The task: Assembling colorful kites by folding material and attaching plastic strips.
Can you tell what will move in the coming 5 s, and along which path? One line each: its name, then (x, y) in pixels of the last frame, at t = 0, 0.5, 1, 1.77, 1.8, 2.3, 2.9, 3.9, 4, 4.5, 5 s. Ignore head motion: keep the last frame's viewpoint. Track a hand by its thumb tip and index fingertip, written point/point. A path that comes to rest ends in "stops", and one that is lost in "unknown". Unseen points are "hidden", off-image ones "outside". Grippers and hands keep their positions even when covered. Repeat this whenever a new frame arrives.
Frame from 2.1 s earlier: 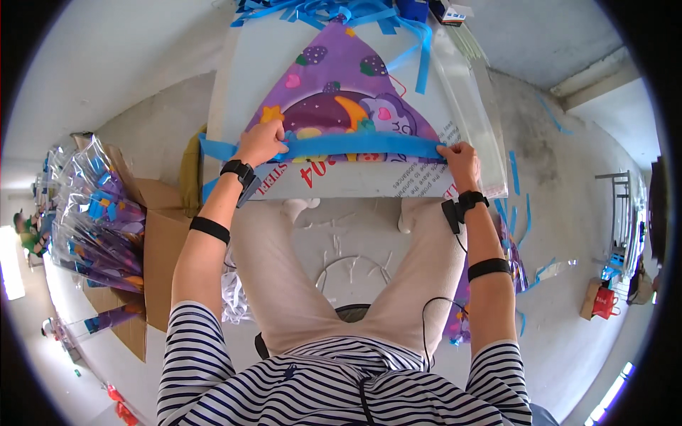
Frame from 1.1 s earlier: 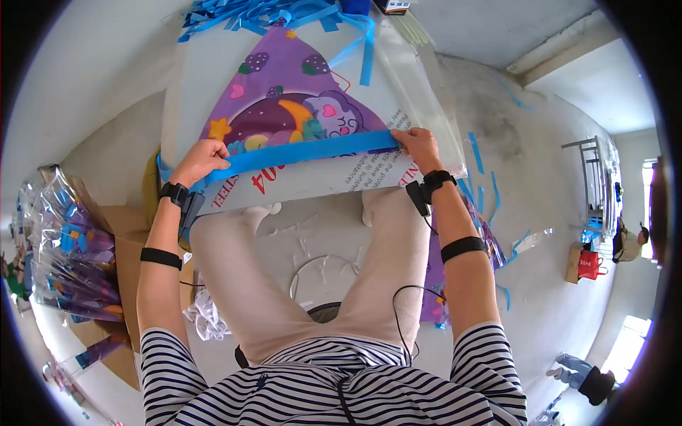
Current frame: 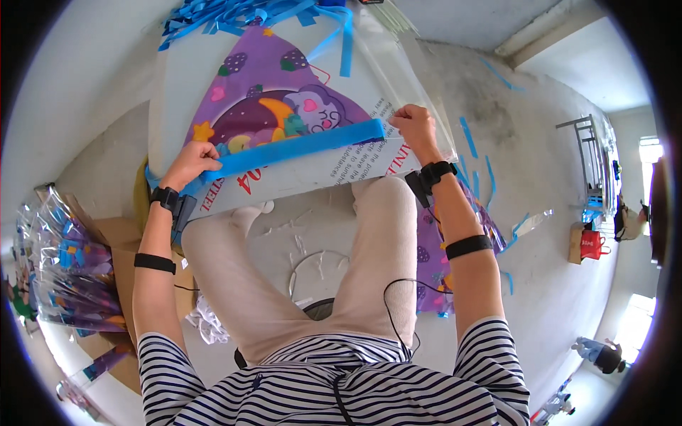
long blue plastic ribbon strip: (261, 157) (265, 131) (295, 88) (275, 135) (274, 134) (270, 146) (265, 153) (272, 157) (271, 158) (274, 157) (263, 161)
left hand: (218, 165)/(214, 162) (218, 125)/(215, 127) (271, 67)/(270, 72) (243, 135)/(243, 132) (242, 136)/(242, 133) (230, 152)/(238, 142) (220, 156)/(230, 146) (233, 165)/(231, 159) (234, 166)/(231, 160) (238, 164)/(233, 158) (243, 163)/(236, 158)
right hand: (389, 122)/(394, 118) (344, 188)/(345, 159) (286, 180)/(287, 136) (385, 157)/(389, 152) (389, 153)/(393, 149) (383, 120)/(392, 127) (373, 126)/(386, 128) (380, 137)/(391, 135) (381, 139)/(391, 137) (389, 132)/(397, 131) (280, 160)/(268, 150)

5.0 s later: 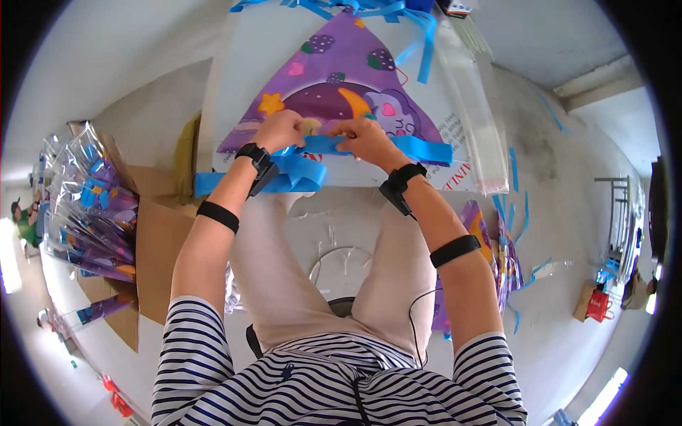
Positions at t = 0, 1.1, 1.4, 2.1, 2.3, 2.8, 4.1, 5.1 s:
long blue plastic ribbon strip: (322, 145) (263, 138) (288, 142) (323, 143) (337, 143) (335, 142) (287, 144) (372, 140)
left hand: (300, 143)/(293, 135) (164, 140)/(162, 128) (239, 141)/(244, 123) (324, 171)/(319, 143) (325, 168)/(323, 140) (321, 168)/(324, 141) (341, 171)/(335, 143) (334, 169)/(331, 145)
right hand: (341, 149)/(331, 136) (342, 154)/(328, 137) (346, 154)/(333, 135) (341, 147)/(345, 127) (368, 155)/(400, 128) (399, 164)/(433, 141) (249, 150)/(248, 134) (445, 123)/(449, 124)

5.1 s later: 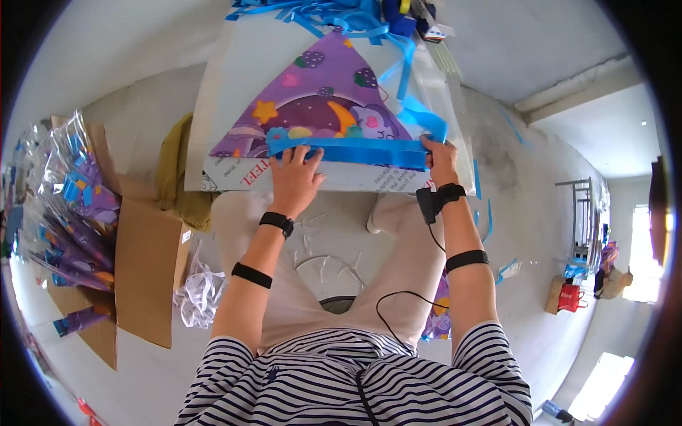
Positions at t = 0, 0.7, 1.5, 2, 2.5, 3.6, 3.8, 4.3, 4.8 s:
left hand: (321, 176)/(320, 153) (317, 177)/(318, 154) (298, 168)/(297, 154) (382, 193)/(388, 173) (413, 192)/(418, 165) (414, 188)/(418, 163) (416, 193)/(423, 166) (410, 192)/(419, 167) (408, 192)/(414, 172)
right hand: (422, 136)/(425, 138) (419, 160)/(428, 158) (420, 161)/(431, 159) (419, 161)/(428, 160) (420, 162)/(428, 161) (400, 136)/(403, 133) (437, 178)/(440, 181) (424, 170)/(424, 167) (423, 172)/(422, 170)

